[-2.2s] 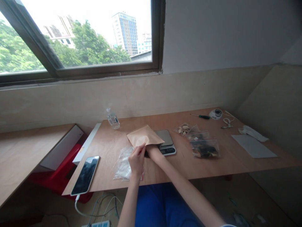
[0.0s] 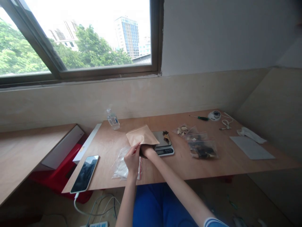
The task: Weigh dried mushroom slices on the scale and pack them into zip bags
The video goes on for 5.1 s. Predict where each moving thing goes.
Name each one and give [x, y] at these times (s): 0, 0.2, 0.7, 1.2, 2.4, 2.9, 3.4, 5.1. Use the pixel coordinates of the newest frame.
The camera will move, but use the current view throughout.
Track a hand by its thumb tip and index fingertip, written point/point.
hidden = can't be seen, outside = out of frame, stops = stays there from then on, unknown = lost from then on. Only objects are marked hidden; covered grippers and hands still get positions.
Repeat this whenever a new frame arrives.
left hand: [139, 147]/[139, 143] [139, 147]/[139, 143] [134, 143]/[134, 140] [133, 142]/[133, 139] [136, 146]/[136, 144] [136, 145]/[137, 142] [134, 143]/[134, 141] [137, 146]/[138, 143]
right hand: [138, 144]/[132, 142] [140, 145]/[136, 144] [158, 141]/[157, 135] [164, 138]/[162, 131] unknown

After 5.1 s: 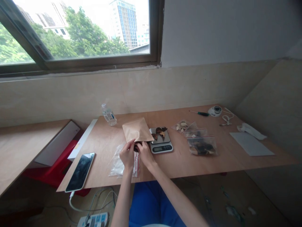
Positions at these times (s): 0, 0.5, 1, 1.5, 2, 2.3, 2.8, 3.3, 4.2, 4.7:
brown paper pouch: [137, 131] [137, 130] [137, 130] [137, 129] [137, 130] [137, 130] [136, 131] [136, 130] [128, 130] [128, 130]
clear zip bag with red seal: hidden hidden hidden hidden hidden hidden hidden hidden [132, 159] [137, 153]
left hand: [134, 143]/[135, 140] [133, 139]/[133, 137] [133, 140]/[133, 137] [133, 140]/[134, 138] [135, 142]/[135, 139] [135, 142]/[135, 139] [133, 142]/[134, 139] [131, 140]/[131, 138] [130, 166]/[129, 164] [141, 164]/[141, 166]
right hand: [138, 148]/[133, 143] [154, 149]/[157, 139] [172, 136]/[170, 132] [169, 152]/[164, 152] [167, 155]/[161, 155] [148, 158]/[142, 151] [143, 151]/[138, 147] [140, 146]/[137, 144] [138, 161]/[137, 157] [141, 158]/[141, 159]

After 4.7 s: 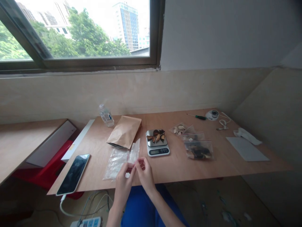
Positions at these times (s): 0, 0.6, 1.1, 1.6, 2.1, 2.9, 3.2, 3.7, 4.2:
clear zip bag with red seal: [134, 156] [147, 151] [142, 154] [138, 147] [141, 146] [141, 147] [139, 148] [140, 151] [137, 152]
bunch of dried mushroom slices: [156, 136] [156, 136] [156, 136] [157, 136] [162, 137] [143, 147] [140, 148] [143, 151] [137, 149]
left hand: [136, 167]/[137, 169] [147, 163]/[147, 165] [129, 156]/[130, 159] [137, 152]/[136, 158] [143, 150]/[142, 154] [139, 149]/[139, 152] [135, 149]/[134, 153] [139, 152]/[139, 155] [128, 150]/[129, 155]
right hand: [137, 161]/[137, 162] [148, 154]/[148, 155] [151, 158]/[153, 163] [158, 137]/[160, 134] [162, 137]/[162, 134] [141, 148]/[137, 143] [138, 149]/[134, 144] [141, 145]/[139, 149] [147, 136]/[140, 136]

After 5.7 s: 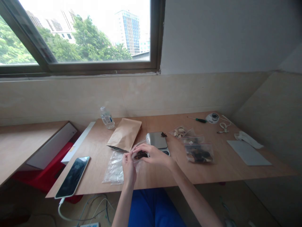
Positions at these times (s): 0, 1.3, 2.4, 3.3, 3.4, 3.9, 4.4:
clear zip bag with red seal: [140, 156] [143, 157] [141, 164] [154, 157] [157, 155] [154, 161] [158, 161]
bunch of dried mushroom slices: [141, 155] [144, 156] [142, 163] [154, 160] [156, 157] [154, 165] [158, 164]
left hand: [132, 151]/[132, 154] [136, 154]/[135, 156] [138, 153]/[136, 157] [137, 150]/[146, 150] [144, 154]/[149, 149] [142, 152]/[146, 151] [147, 153]/[149, 155]
right hand: [143, 159]/[132, 154] [154, 140]/[151, 134] [139, 164]/[137, 165] [165, 145]/[162, 143] [168, 144]/[165, 142] [166, 148]/[162, 152] [174, 148]/[170, 155]

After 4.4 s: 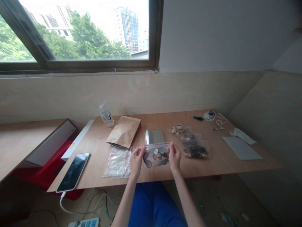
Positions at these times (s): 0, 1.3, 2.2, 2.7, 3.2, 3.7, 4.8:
left hand: [145, 148]/[147, 150] [144, 150]/[145, 151] [147, 151]/[147, 150] [147, 151]/[148, 151] [154, 152]/[155, 151] [152, 154]/[153, 153] [150, 154]/[151, 153]
right hand: [172, 143]/[168, 150] [170, 148]/[168, 147] [168, 149]/[166, 148] [171, 149]/[169, 148] [158, 150]/[158, 154] [156, 151]/[156, 152] [158, 151]/[158, 154]

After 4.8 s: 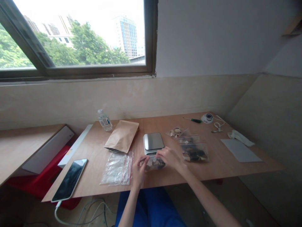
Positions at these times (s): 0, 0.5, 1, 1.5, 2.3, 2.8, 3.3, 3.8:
brown paper pouch: [122, 137] [122, 137] [122, 137] [122, 137] [132, 135] stops
clear zip bag with red seal: [154, 162] [153, 160] [166, 149] [176, 136] stops
bunch of dried mushroom slices: [155, 164] [153, 162] [167, 152] [174, 138] stops
left hand: [149, 158]/[150, 158] [143, 154]/[146, 155] [144, 154]/[150, 155] [110, 154]/[109, 144] [129, 140]/[130, 138] [134, 149]/[135, 146] [133, 149]/[135, 146] [131, 145]/[131, 143]
right hand: [156, 155]/[157, 158] [161, 152]/[160, 154] [177, 138]/[174, 140] [183, 137]/[184, 132] [135, 154]/[131, 149] [139, 148]/[135, 149] [135, 150]/[132, 152] [157, 140]/[156, 138]

